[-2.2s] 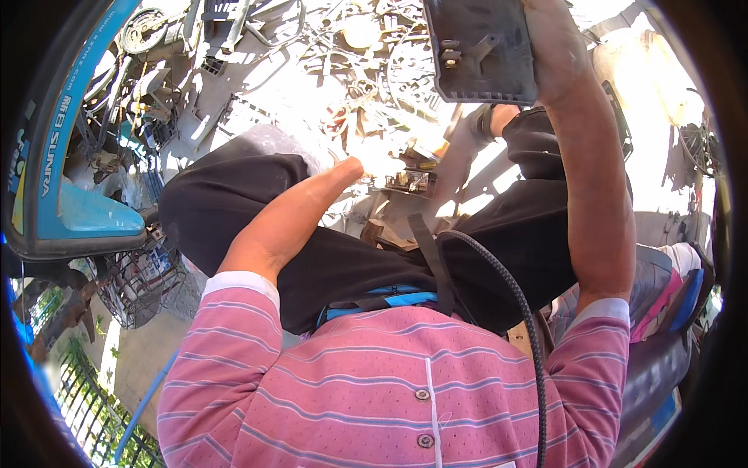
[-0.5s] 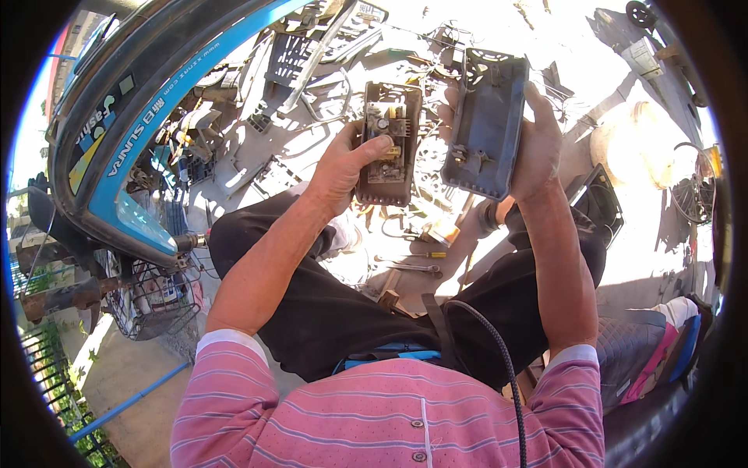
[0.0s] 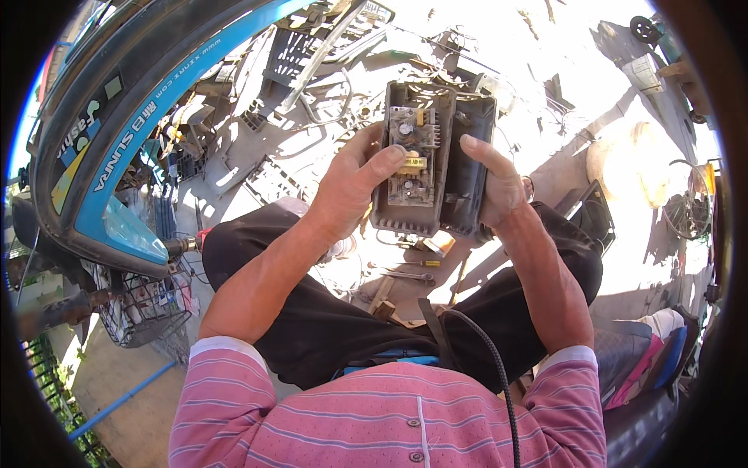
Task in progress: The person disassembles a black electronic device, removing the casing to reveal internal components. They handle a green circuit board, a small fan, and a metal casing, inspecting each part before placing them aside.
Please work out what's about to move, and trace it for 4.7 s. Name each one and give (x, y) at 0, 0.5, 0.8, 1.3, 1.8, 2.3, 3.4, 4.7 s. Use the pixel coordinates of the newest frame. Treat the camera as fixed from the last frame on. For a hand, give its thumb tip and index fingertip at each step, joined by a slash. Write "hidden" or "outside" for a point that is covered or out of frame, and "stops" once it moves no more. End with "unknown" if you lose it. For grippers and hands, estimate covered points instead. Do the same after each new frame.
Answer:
black plastic casing lid: (470, 164) (487, 170) (500, 189) (514, 211) (514, 220) (518, 219) (522, 242) hidden
black plastic casing base: (414, 160) (424, 158) (440, 192) (440, 203) (454, 221) (463, 217) (470, 229) (476, 193)
circuit board with yellow transformer: (413, 157) (419, 156) (426, 190) (419, 197) (421, 214) (364, 198) (427, 225) (424, 202)
left hand: (399, 145)/(395, 131) (414, 201)/(397, 121) (412, 232)/(417, 161) (418, 239)/(406, 163) (424, 254)/(410, 174) (377, 256)/(350, 142) (432, 270)/(420, 186) (437, 230)/(412, 149)
right hand: (470, 135)/(435, 133) (520, 130)/(459, 123) (527, 142)/(466, 129) (546, 172)/(470, 148) (540, 171)/(458, 154) (539, 168)/(451, 160) (532, 174)/(458, 165) (526, 154)/(451, 152)

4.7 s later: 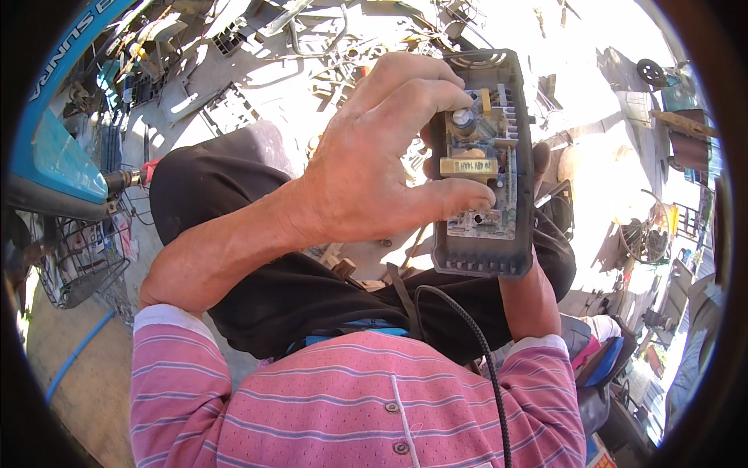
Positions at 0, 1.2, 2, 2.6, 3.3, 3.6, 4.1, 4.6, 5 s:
black plastic casing lid: hidden hidden hidden hidden (499, 161) (501, 161) (517, 139) (517, 135) (521, 139)
black plastic casing base: (484, 164) (480, 174) (482, 185) (476, 190) (433, 167) (436, 168) (436, 165) (442, 180) (447, 185)
circuit board with yellow transformer: (479, 164) (480, 167) (485, 174) (475, 186) (435, 166) (438, 167) (436, 165) (442, 177) (445, 183)
left hand: (466, 196)/(473, 99) (458, 209)/(473, 101) (475, 238)/(491, 118) (471, 173)/(445, 73) (438, 160)/(417, 76) (444, 159)/(420, 82) (442, 154)/(419, 85) (453, 165)/(430, 95) (451, 195)/(438, 94)
right hand: (544, 142)/(463, 115) (540, 150)/(460, 123) (547, 160)/(464, 124) (537, 158)/(455, 126) (501, 169)/(446, 126) (498, 173)/(452, 129) (480, 161)/(477, 123) (470, 168)/(471, 125) (475, 174)/(476, 131)

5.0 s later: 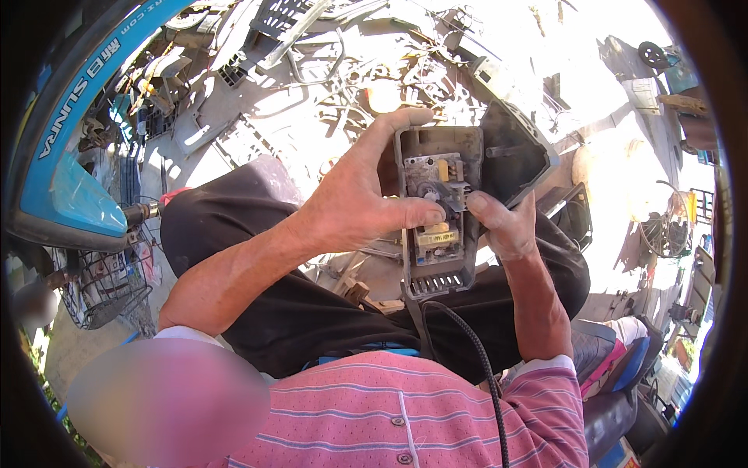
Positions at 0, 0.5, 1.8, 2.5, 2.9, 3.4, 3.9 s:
black plastic casing lid: (514, 154) (515, 162) (514, 170) (513, 177) (498, 157) (493, 176) (468, 173)
black plastic casing base: (438, 212) (438, 215) (435, 215) (433, 214) (420, 180) (415, 172) (431, 190)
circuit board with yellow transformer: (436, 209) (439, 213) (436, 213) (433, 214) (423, 178) (416, 170) (433, 178)
left hand: (442, 222)/(424, 118) (443, 222)/(426, 127) (442, 210)/(433, 130) (424, 180)/(435, 135) (411, 135)/(413, 100) (401, 122)/(402, 111) (413, 111)/(414, 124)
right hand: (467, 197)/(467, 151) (475, 206)/(469, 155) (467, 210)/(464, 167) (459, 215)/(467, 164) (474, 168)/(461, 141) (505, 157)/(470, 138) (454, 164)/(469, 131)

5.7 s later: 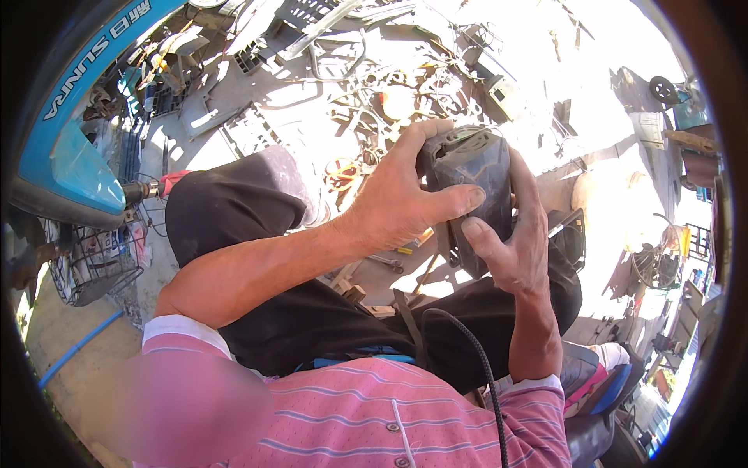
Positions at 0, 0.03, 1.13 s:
black plastic casing lid: (477, 187) (477, 186) (454, 148)
black plastic casing base: (437, 175) (437, 175) (504, 112)
left hand: (473, 191)/(447, 130) (473, 189)/(448, 131) (434, 55)/(452, 72)
right hand: (468, 218)/(508, 145) (477, 218)/(508, 145) (521, 142)/(443, 123)

